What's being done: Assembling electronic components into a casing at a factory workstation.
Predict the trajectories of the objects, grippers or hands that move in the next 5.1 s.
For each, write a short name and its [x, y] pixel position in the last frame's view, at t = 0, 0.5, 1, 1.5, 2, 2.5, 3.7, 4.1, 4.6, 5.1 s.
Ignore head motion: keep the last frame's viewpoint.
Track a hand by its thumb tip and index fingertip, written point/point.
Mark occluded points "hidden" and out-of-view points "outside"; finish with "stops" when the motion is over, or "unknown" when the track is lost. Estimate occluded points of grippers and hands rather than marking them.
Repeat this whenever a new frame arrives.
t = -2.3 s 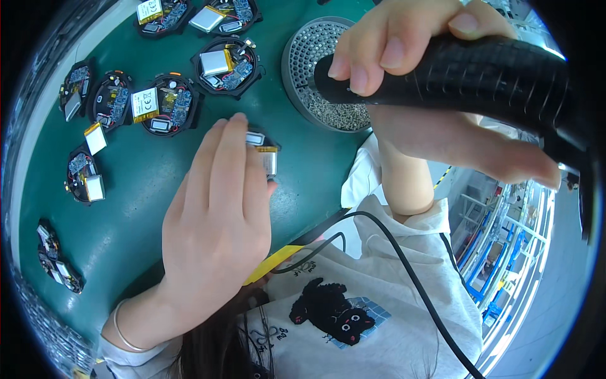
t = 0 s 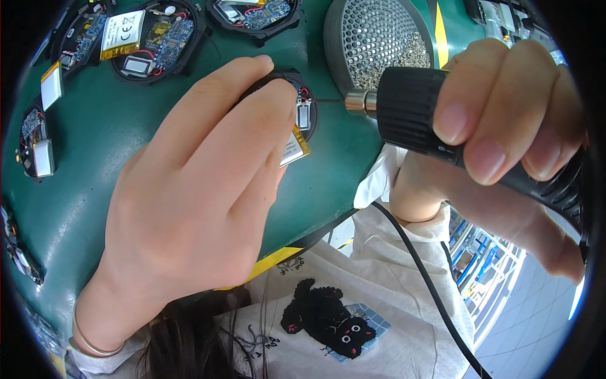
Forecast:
black electric screwdriver: hidden hidden [509, 113] [503, 125] [497, 138] [489, 152] [519, 98] [507, 93] [491, 125] [476, 129]
round black casing with circuit board and battery: [282, 112] [285, 101] [276, 109] [271, 123] [276, 121] [282, 117] [280, 115] [280, 114] [279, 113] [287, 109]
left hand: [253, 157]/[274, 112] [262, 154]/[275, 97] [255, 163]/[277, 106] [260, 176]/[274, 133] [263, 171]/[278, 129] [261, 165]/[279, 120] [266, 163]/[292, 103] [262, 160]/[296, 103] [265, 162]/[293, 111] [270, 149]/[285, 98]

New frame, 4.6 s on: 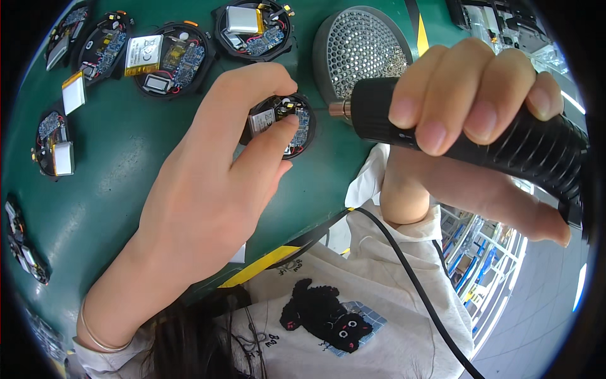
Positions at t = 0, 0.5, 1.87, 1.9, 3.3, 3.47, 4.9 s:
black electric screwdriver: [464, 128] [449, 133] [461, 125] [469, 123] [496, 132] [486, 135] hidden
round black casing with circuit board and battery: [281, 126] [287, 122] [287, 116] [291, 117] [249, 81] stops
round black casing with circuit board and battery: hidden hidden hidden hidden [274, 172] [293, 164] [293, 163]
left hand: [269, 169]/[295, 124] [273, 158]/[287, 112] [291, 167]/[287, 128] [291, 167]/[287, 127] [259, 214]/[268, 175] [272, 200]/[286, 162] [267, 205]/[294, 159]
right hand: [531, 261]/[559, 115] [519, 280]/[550, 125] [531, 277]/[562, 122] [530, 277]/[560, 128] unknown

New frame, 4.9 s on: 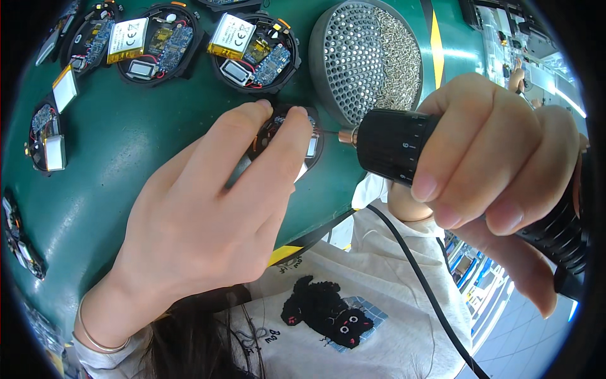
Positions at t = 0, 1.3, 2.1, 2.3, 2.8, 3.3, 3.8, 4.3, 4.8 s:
black electric screwdriver: hidden hidden hidden hidden [506, 85] [479, 59] [497, 75] [478, 154] [451, 179]
round black casing with circuit board and battery: [286, 140] [235, 156] [263, 107] [263, 104] [258, 117] [259, 103] [264, 112] [266, 122] [264, 120]
left hand: [258, 186]/[287, 134] [229, 225]/[232, 165] [244, 174]/[275, 112] [244, 170]/[273, 107] [254, 173]/[268, 122] [238, 156]/[264, 108] [255, 158]/[273, 109] [260, 169]/[266, 125] [262, 166]/[265, 117]

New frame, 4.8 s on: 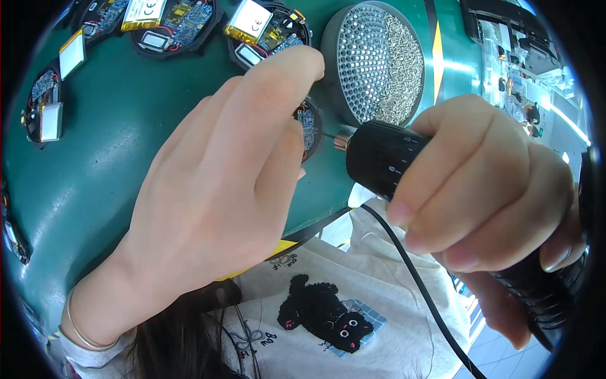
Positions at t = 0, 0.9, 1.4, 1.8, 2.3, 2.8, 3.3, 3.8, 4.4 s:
black electric screwdriver: [454, 199] [486, 171] [485, 169] [485, 175] [483, 172] [485, 174] [473, 172] [486, 177] [487, 235]
round black casing with circuit board and battery: [292, 131] [289, 130] [289, 131] [289, 131] [289, 131] [300, 140] [296, 132] [307, 136] [309, 152]
left hand: [284, 173]/[297, 129] [300, 172]/[317, 156] [296, 184]/[302, 165] [306, 190]/[295, 172] [307, 191]/[298, 177] [301, 182]/[342, 96] [285, 165]/[340, 62] [296, 174]/[358, 83] [316, 189]/[344, 117]
right hand: [504, 352]/[562, 282] [568, 261]/[566, 191] unknown

